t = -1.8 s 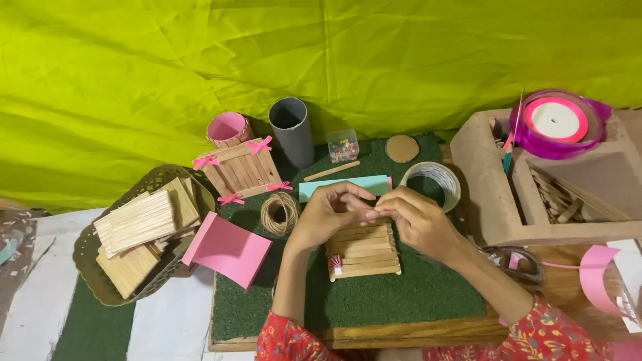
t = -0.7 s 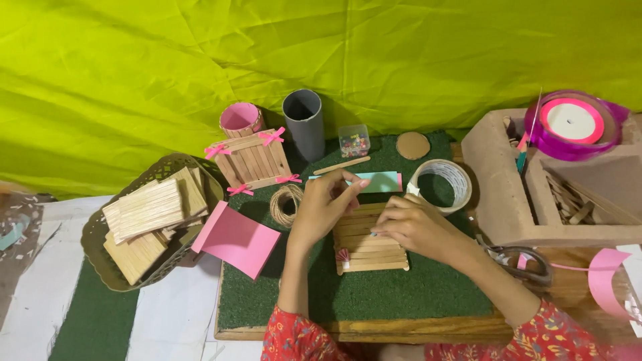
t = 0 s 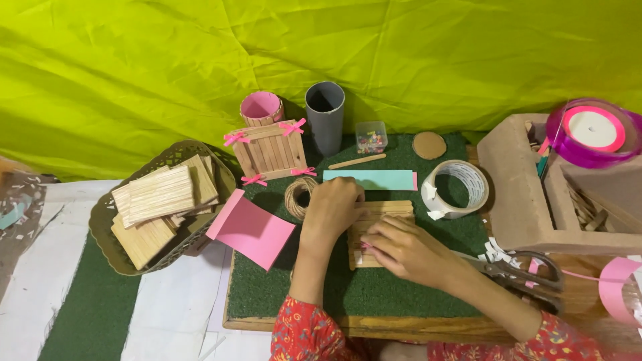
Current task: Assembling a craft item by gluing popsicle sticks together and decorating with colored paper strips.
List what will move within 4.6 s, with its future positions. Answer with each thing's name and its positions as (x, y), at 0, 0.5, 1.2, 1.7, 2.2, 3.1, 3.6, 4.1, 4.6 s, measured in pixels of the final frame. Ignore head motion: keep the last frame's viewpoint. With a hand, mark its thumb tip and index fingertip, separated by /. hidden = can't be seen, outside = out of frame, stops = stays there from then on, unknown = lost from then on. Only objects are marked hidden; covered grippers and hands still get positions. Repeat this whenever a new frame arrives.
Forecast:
popsicle stick panel with twine trim: (382, 231) (382, 231) (382, 231) (382, 231) (394, 247) (397, 261) (393, 260) (394, 260) (397, 257)
small pink paper fan: (365, 246) hidden hidden (444, 235) stops
left hand: (362, 211)/(355, 206) (359, 208)/(363, 205) (378, 209)/(366, 200) (380, 179)/(358, 192) (363, 240)/(336, 278) (402, 323)/(374, 288) (375, 304)/(358, 278) (371, 298)/(352, 269) (371, 301)/(353, 268)
right hand: (368, 250)/(367, 248) (395, 245)/(390, 237) (444, 245)/(435, 229) (394, 280)/(397, 250) (388, 283)/(393, 258) (399, 301)/(390, 277) (393, 306)/(380, 283) (375, 305)/(370, 284) (378, 286)/(373, 281)

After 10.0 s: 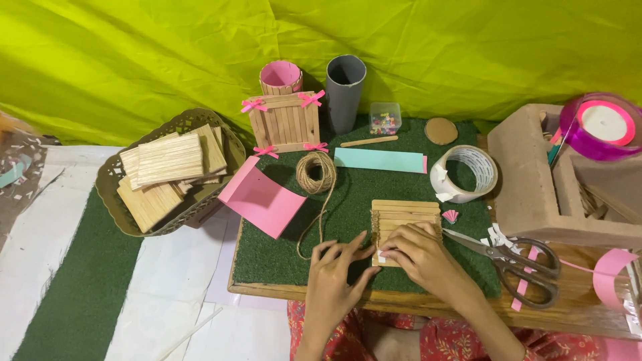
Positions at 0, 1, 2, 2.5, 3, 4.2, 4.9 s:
right hand: (385, 255)/(383, 254) (384, 253)/(383, 254) (390, 251)/(388, 256) (390, 255)/(385, 253) (380, 247)/(382, 247) (434, 264)/(432, 254) (393, 276)/(384, 264)

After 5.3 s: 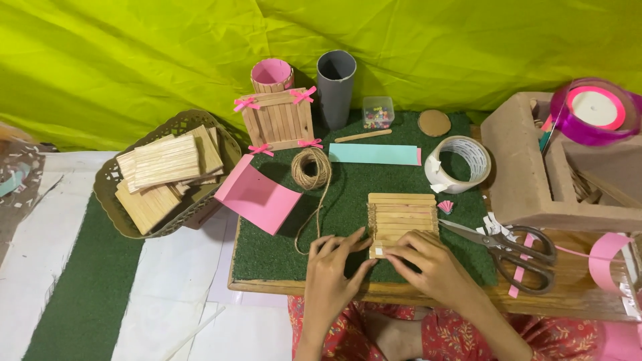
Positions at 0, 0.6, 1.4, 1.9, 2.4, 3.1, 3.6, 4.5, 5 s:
popsicle stick panel with twine trim: (403, 226) (403, 226) (403, 226) (403, 226) (403, 226) (403, 226) (396, 225) (369, 223) (366, 224)
left hand: (377, 261)/(363, 227) (375, 259)/(363, 228) (377, 260)/(364, 227) (377, 259)/(364, 228) (376, 259)/(364, 228) (377, 259)/(364, 228) (387, 271)/(369, 234) (394, 264)/(391, 249) (403, 261)/(393, 215)
right hand: (388, 259)/(384, 250) (384, 253)/(376, 250) (384, 255)/(377, 252) (383, 255)/(376, 252) (382, 253)/(374, 251) (384, 253)/(383, 250) (396, 263)/(381, 243) (406, 257)/(397, 240) (407, 253)/(403, 241)

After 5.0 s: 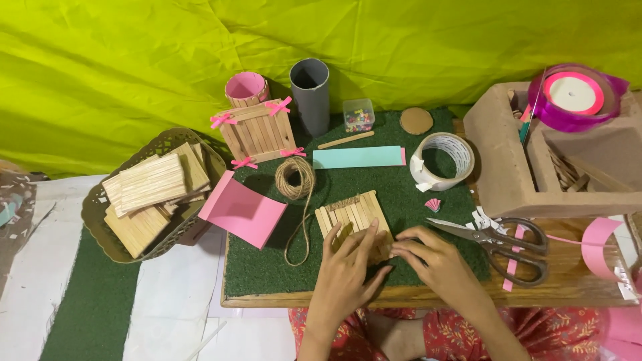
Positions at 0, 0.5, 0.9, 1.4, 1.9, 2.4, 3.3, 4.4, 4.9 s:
right hand: (397, 256)/(392, 244) (395, 252)/(394, 247) (395, 246)/(395, 248) (392, 248)/(395, 249) (396, 252)/(393, 242) (400, 248)/(394, 248) (386, 246)/(388, 236) (393, 245)/(393, 246) (394, 248)/(391, 245)

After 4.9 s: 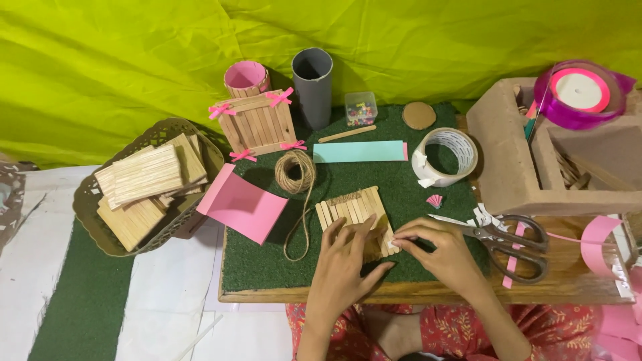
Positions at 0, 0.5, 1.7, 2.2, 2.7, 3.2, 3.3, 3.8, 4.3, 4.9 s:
popsicle stick panel with twine trim: (356, 226) (356, 225) (356, 224) (356, 225) (356, 224) (361, 224) (360, 224) (361, 224) (360, 226) (383, 238)
small white tape backing square: (391, 245) (391, 245) (391, 243) (391, 245) (422, 241) (453, 237) (480, 226) hidden hidden hidden
left hand: (395, 262)/(374, 214) (395, 262)/(373, 213) (395, 261)/(374, 214) (394, 260)/(374, 214) (394, 257)/(375, 213) (393, 258)/(381, 218) (393, 259)/(381, 219) (385, 255)/(365, 229) (354, 249)/(325, 226) (340, 228)/(370, 198)
right hand: (395, 243)/(393, 240) (396, 247)/(393, 241) (396, 250)/(393, 242) (404, 248)/(406, 253) (412, 251)/(401, 250) (462, 245)/(460, 234) (485, 234)/(490, 226) (506, 222)/(501, 214) (400, 240)/(394, 217) (397, 284)/(390, 276)

